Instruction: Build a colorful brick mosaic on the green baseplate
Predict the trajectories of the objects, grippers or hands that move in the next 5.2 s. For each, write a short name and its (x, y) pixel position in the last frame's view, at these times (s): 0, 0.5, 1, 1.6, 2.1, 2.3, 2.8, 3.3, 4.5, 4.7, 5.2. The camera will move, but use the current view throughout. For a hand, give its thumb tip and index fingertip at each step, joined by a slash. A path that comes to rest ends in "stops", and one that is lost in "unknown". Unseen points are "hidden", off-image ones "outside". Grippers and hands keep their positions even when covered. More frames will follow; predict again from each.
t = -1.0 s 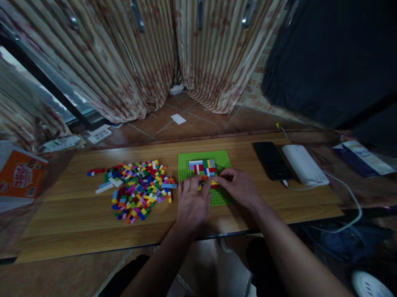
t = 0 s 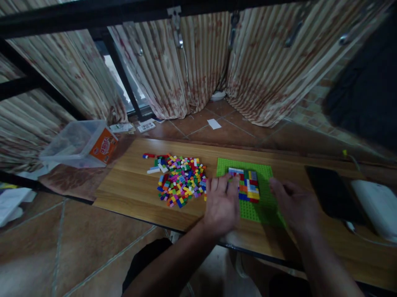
long light blue brick: (207, 184) (207, 184) (203, 185) (234, 192) (253, 198) (253, 198) (252, 198) stops
left hand: (237, 195)/(240, 177) (174, 161)/(174, 153) (176, 161)/(175, 155) (234, 197)/(240, 196) (245, 199)/(247, 200) (245, 199)/(248, 200) (245, 199)/(246, 198) (246, 197)/(245, 201) (184, 157)/(186, 155) (177, 156)/(178, 153) (168, 156)/(171, 155)
right hand: (271, 180)/(269, 191) (216, 193)/(211, 193) (209, 187)/(204, 187) (243, 192)/(236, 191) (277, 191)/(270, 191) (268, 194)/(263, 194) (258, 195)/(258, 200) (257, 195)/(259, 201) (210, 200)/(209, 199) (206, 201)/(205, 197) (207, 190)/(203, 189)

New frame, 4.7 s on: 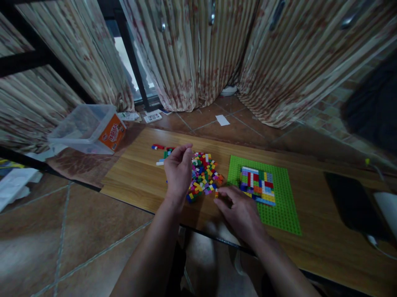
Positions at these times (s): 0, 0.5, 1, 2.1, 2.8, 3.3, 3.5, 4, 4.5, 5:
small yellow brick: (216, 195) hidden hidden (224, 181) (210, 168) (214, 170) (228, 180) (250, 196) hidden hidden
small light blue brick: hidden hidden hidden hidden (274, 175) (262, 189) (258, 191) stops
left hand: (192, 149)/(193, 146) (183, 148)/(185, 147) (188, 178)/(197, 170) (230, 185)/(231, 187) (210, 170)/(217, 167) (215, 172)/(221, 171) (232, 184)/(238, 182) (251, 204)/(262, 198) (251, 206)/(262, 198) (251, 207)/(262, 202)
right hand: (218, 198)/(216, 194) (220, 188)/(215, 186) (221, 183)/(215, 178) (228, 179)/(227, 175) (270, 176)/(271, 170) (265, 192)/(260, 188) (260, 194)/(255, 190) (262, 194)/(257, 191) (268, 189)/(262, 189) (263, 190)/(261, 190)

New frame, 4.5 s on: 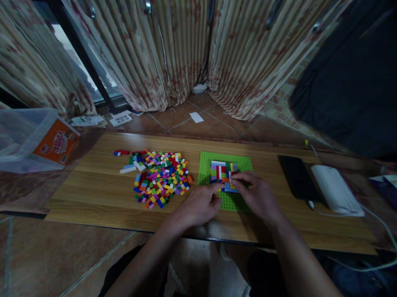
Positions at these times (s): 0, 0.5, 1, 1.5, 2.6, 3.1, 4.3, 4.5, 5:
left hand: (219, 199)/(229, 190) (219, 200)/(229, 193) (215, 193)/(220, 188) (200, 177)/(205, 176) (201, 180)/(206, 176) (206, 189)/(215, 189) (213, 193)/(213, 189) (212, 195)/(213, 190) (164, 167)/(164, 157)
right hand: (233, 181)/(229, 181) (229, 182)/(228, 182) (231, 179)/(230, 180) (216, 177)/(213, 176) (227, 172)/(226, 171) (212, 180)/(211, 182) (217, 178)/(216, 182) (217, 178)/(217, 181) (219, 174)/(220, 175)

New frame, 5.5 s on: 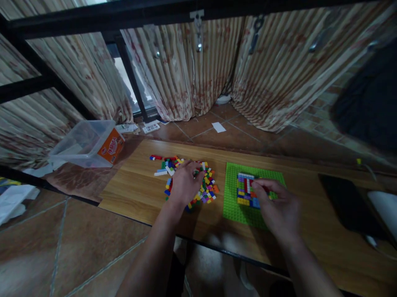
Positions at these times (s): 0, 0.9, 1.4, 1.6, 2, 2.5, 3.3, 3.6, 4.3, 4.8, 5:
small green brick: hidden (255, 190) (249, 195) (251, 200) (247, 199) (240, 194) hidden hidden hidden hidden hidden
left hand: (203, 173)/(205, 170) (243, 185)/(246, 192) (245, 198)/(251, 200) (246, 202)/(252, 201) (242, 201)/(246, 202) (237, 196)/(240, 198) (236, 196)/(237, 201) (236, 196)/(237, 202) (201, 173)/(207, 175) (156, 171)/(158, 165) (155, 174)/(157, 167)
right hand: (254, 183)/(252, 184) (259, 194)/(254, 192) (257, 199)/(251, 197) (255, 200)/(249, 199) (251, 199)/(246, 200) (244, 194)/(243, 197) (246, 191)/(244, 194) (246, 192)/(244, 195) (251, 187)/(251, 188) (248, 189)/(247, 189) (246, 190)/(245, 191)

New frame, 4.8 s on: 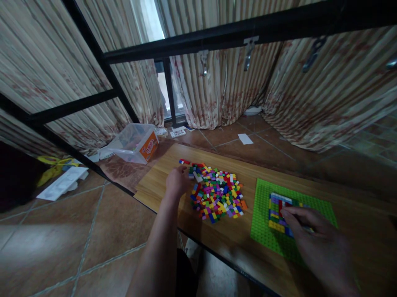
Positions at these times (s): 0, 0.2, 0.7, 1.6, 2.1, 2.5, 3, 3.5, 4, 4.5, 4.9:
long red brick: (186, 163) (186, 163) (186, 163) hidden hidden hidden (202, 165) (198, 162) (279, 226) stops
long pale blue-white brick: (189, 177) (189, 177) (195, 185) (194, 186) (195, 188) (193, 190) stops
left hand: (185, 174)/(186, 168) (183, 177)/(186, 170) (190, 185)/(195, 183) (196, 157)/(199, 157) (202, 169)/(206, 168) (196, 169)/(199, 167) (204, 171)/(202, 167) (199, 166)/(199, 164) (277, 229)/(284, 231) (275, 225)/(279, 228) (277, 226)/(279, 228)
right hand: (286, 213)/(284, 212) (283, 213)/(281, 214) (278, 213)/(276, 213) (278, 211)/(273, 212) (276, 214)/(272, 216) (276, 215)/(272, 217) (286, 214)/(280, 216) (325, 214)/(317, 216) (323, 215)/(314, 217) (314, 216)/(307, 218) (306, 214)/(301, 217)

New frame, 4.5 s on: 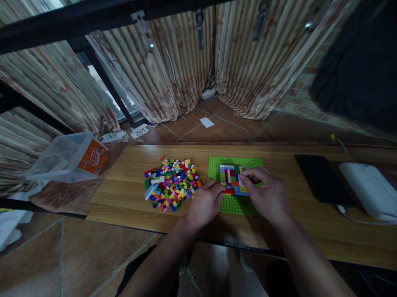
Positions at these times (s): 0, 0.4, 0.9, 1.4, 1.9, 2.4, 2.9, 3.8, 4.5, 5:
long red brick: (228, 191) (228, 191) (178, 169) hidden hidden hidden hidden hidden hidden hidden
small dark blue brick: hidden hidden hidden hidden hidden (199, 193) (200, 194) (203, 182) (213, 180) (223, 184)
small white brick: hidden hidden hidden hidden (198, 193) (196, 194) (197, 194) (199, 183) (211, 180) (213, 184)
left hand: (223, 193)/(227, 194) (224, 194)/(228, 195) (176, 173)/(179, 172) (164, 179)/(166, 177) (163, 172)/(166, 172) (172, 174)/(176, 174) (186, 186)/(192, 183) (201, 183)/(203, 182) (215, 181)/(214, 187) (216, 184)/(215, 190)
right hand: (243, 176)/(240, 180) (238, 177)/(237, 180) (219, 185)/(218, 189) (199, 196)/(195, 196) (199, 196)/(195, 192) (198, 198)/(197, 194) (199, 199)/(198, 194) (202, 187)/(204, 178) (213, 179)/(212, 180) (237, 183)/(235, 180)

